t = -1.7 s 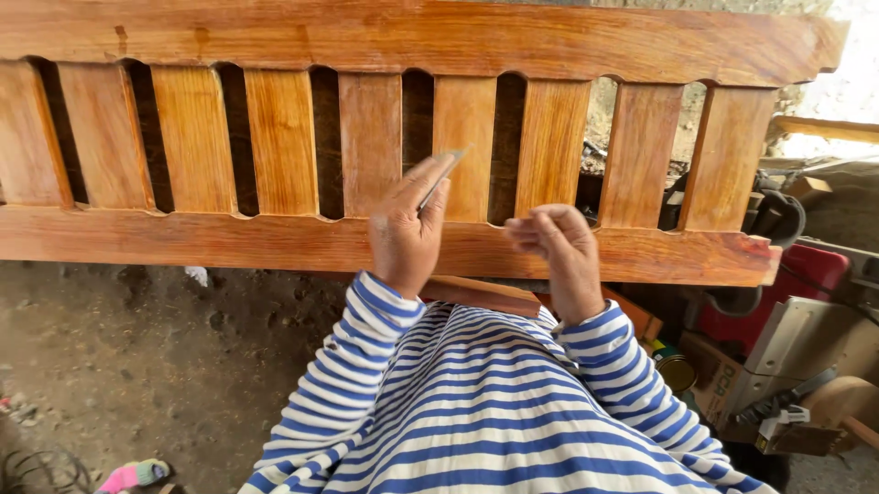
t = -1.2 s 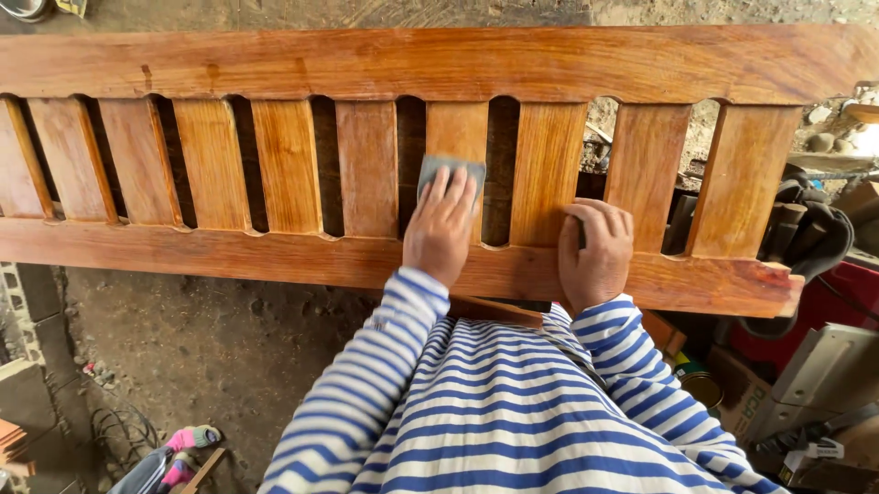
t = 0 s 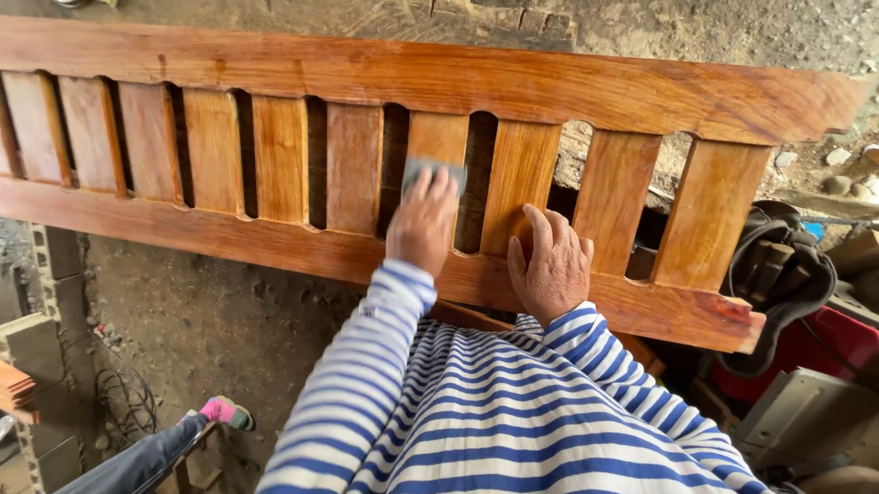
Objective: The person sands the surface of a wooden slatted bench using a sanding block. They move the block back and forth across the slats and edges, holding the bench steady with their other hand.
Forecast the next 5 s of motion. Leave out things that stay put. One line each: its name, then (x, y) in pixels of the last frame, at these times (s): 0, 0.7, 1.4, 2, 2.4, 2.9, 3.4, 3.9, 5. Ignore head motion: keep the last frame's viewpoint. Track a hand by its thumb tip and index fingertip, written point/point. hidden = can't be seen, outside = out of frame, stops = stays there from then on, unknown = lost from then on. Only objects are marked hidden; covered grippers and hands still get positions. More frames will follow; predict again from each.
grey sanding block: (434, 180) (427, 181) (430, 142) (432, 139) (428, 240) (508, 218) (496, 244) (504, 215) (520, 174)
left hand: (456, 202)/(457, 178) (446, 209)/(450, 188) (445, 173)/(449, 151) (448, 168)/(449, 148) (446, 263)/(449, 243) (525, 243)/(530, 222) (514, 269)/(517, 248) (515, 239)/(520, 217) (535, 210)/(544, 185)
right hand: (514, 240)/(528, 205) (513, 242)/(527, 206) (514, 240)/(529, 205) (513, 239)/(529, 204) (525, 241)/(539, 208) (617, 246)/(644, 216) (600, 248)/(635, 213) stops

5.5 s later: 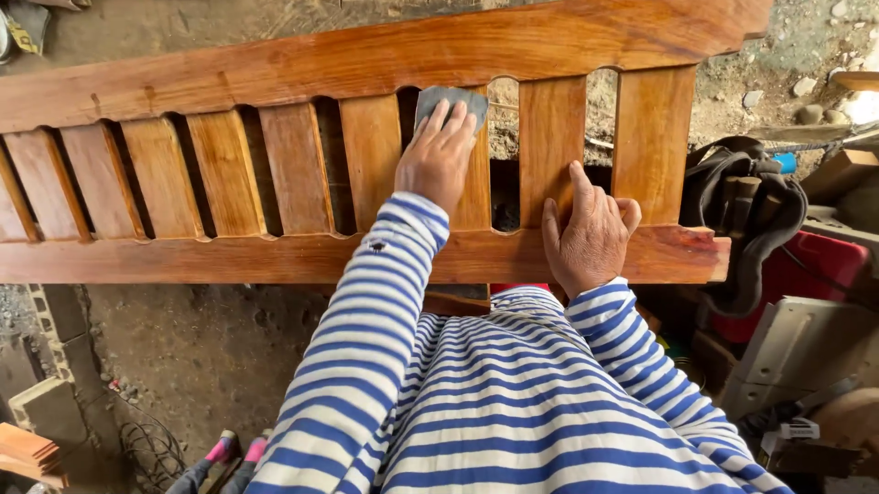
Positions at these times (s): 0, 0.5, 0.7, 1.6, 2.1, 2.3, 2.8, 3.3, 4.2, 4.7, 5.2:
grey sanding block: (450, 111) (438, 116) (446, 157) (260, 255) (424, 243) (252, 247) (400, 256) (144, 265) (343, 268) (354, 254) (600, 258)
left hand: (472, 145)/(472, 121) (458, 152)/(458, 130) (467, 192)/(469, 168) (285, 261)/(281, 249) (432, 277)/(444, 260) (276, 267)/(267, 252) (411, 286)/(418, 264) (179, 264)/(170, 253) (283, 272)/(287, 257) (251, 220)/(237, 199) (246, 220)/(229, 199)
right hand: (550, 206)/(574, 167) (549, 206)/(573, 167) (550, 207)/(574, 168) (553, 203)/(573, 166) (556, 199)/(570, 169) (557, 197)/(569, 169) (559, 201)/(568, 174) (527, 235)/(542, 224) (337, 300)/(327, 256) (343, 283)/(334, 241) (572, 264)/(576, 240)

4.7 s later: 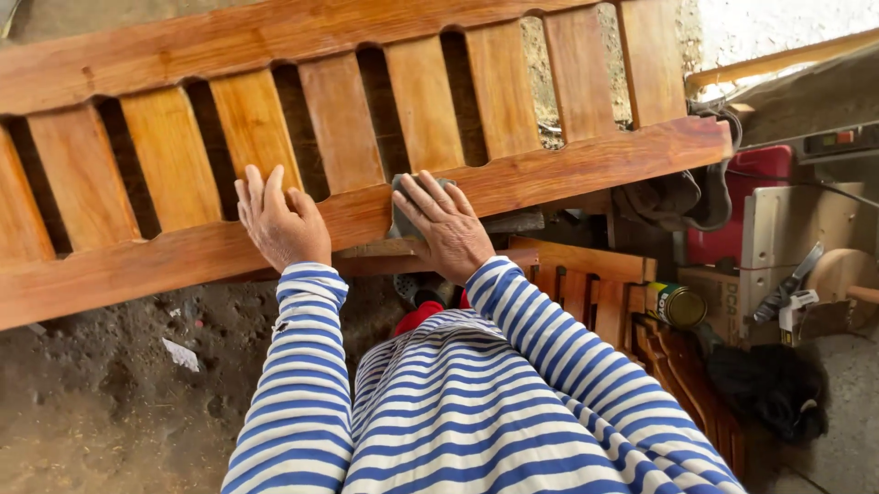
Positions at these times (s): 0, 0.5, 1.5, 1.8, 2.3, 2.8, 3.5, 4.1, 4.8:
grey sanding block: (416, 204) (651, 151) (521, 176) (709, 127) (660, 132) (609, 148) (651, 130) (650, 114) (737, 56)
left hand: (293, 193)/(279, 169) (290, 190)/(273, 167) (286, 192)/(271, 165) (289, 193)/(277, 166) (285, 196)/(278, 169) (288, 199)/(279, 172) (284, 202)/(280, 177) stops
right hand: (405, 242)/(396, 193) (624, 169)/(627, 141) (518, 197)/(512, 170) (700, 139)/(694, 118) (649, 138)/(638, 128) (612, 158)/(603, 142) (643, 143)/(640, 126) (643, 130)/(636, 112) (717, 54)/(716, 40)

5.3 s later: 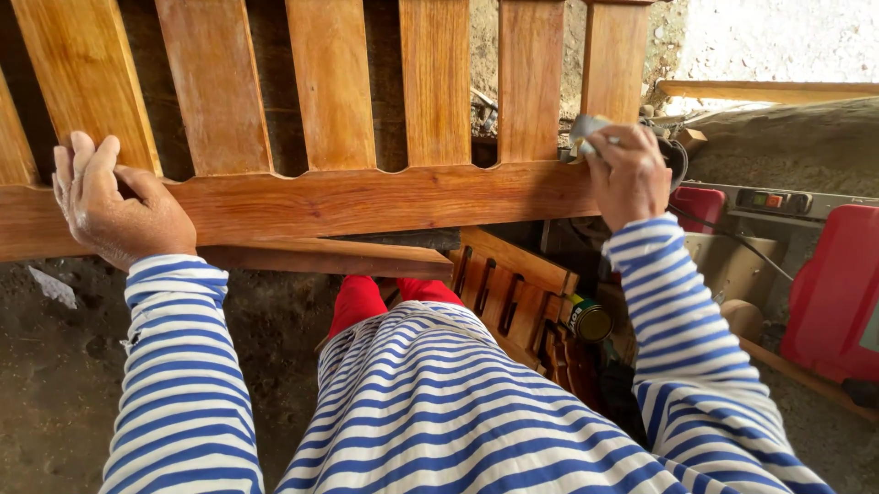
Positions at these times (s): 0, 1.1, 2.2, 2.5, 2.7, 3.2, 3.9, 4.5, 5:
grey sanding block: (591, 133) (587, 140) (530, 30) (512, 128) (510, 92) (509, 120) (502, 100) (517, 112) (525, 32)
right hand: (585, 148)/(591, 139) (598, 157)/(585, 147) (525, 55)/(527, 53) (512, 142)/(504, 130) (514, 107)/(508, 102) (520, 131)/(502, 123) (504, 102)/(498, 113) (508, 129)/(512, 120) (522, 48)/(522, 23)

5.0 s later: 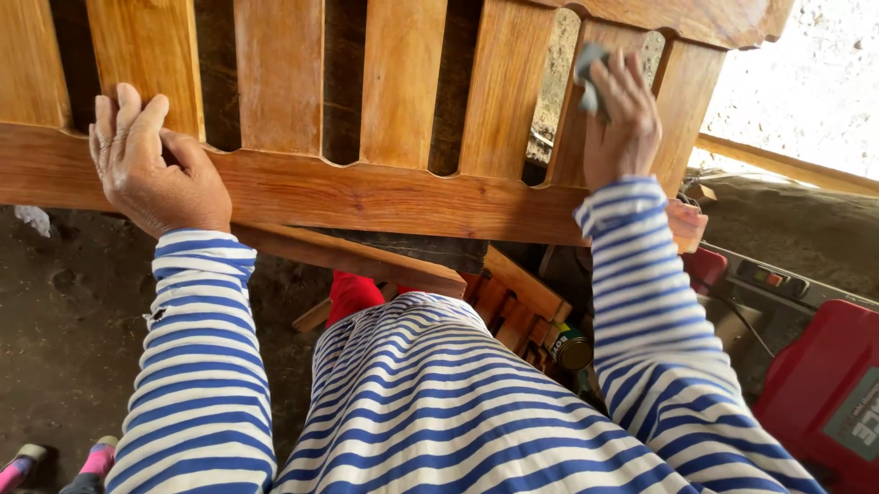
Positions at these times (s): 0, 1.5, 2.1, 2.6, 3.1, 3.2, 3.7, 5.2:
grey sanding block: (595, 75) (508, 178) (651, 213) (569, 203) (669, 223) (649, 219) (331, 192) (229, 208)
left hand: (155, 133)/(165, 101) (166, 127)/(166, 94) (172, 130)/(176, 99) (170, 126)/(167, 89) (348, 190)/(309, 135) (402, 224)/(377, 167) (153, 190)/(76, 135) (240, 230)/(226, 195)
right hand: (588, 91)/(594, 67) (487, 204)/(491, 176) (623, 223)/(640, 204) (550, 217)/(553, 193) (645, 240)/(669, 220) (623, 235)/(646, 213) (326, 227)/(314, 191) (485, 171)/(480, 166)

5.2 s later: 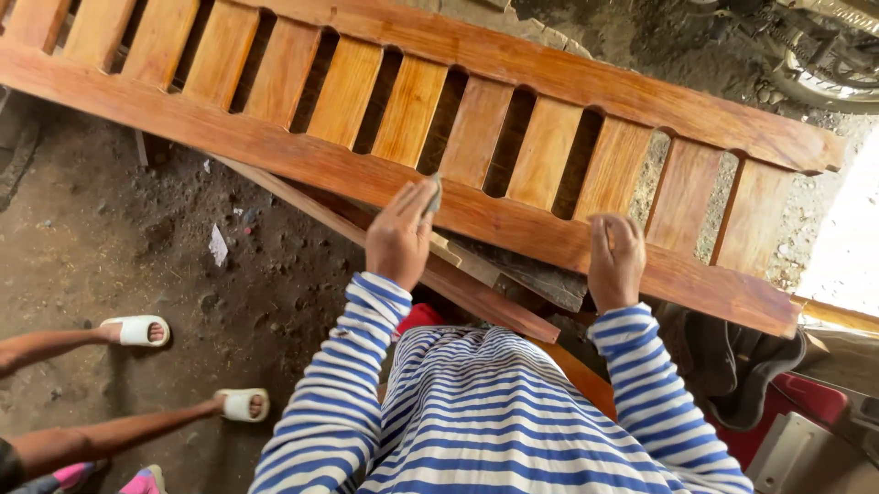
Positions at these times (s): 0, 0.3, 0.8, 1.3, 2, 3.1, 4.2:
grey sanding block: (431, 196) (392, 171) (424, 90) (428, 87) (421, 92) (466, 72) (444, 45)
left hand: (430, 212)/(434, 186) (408, 193)/(409, 167) (440, 116)/(437, 96) (442, 113)/(447, 95) (434, 120)/(439, 100) (461, 96)/(483, 82) (442, 70)/(463, 53)
right hand: (595, 219)/(590, 221) (556, 190)/(577, 170) (553, 191)/(572, 177) (558, 193)/(578, 177) (559, 194)/(583, 172) (558, 189)/(576, 167) (559, 185)/(581, 160)

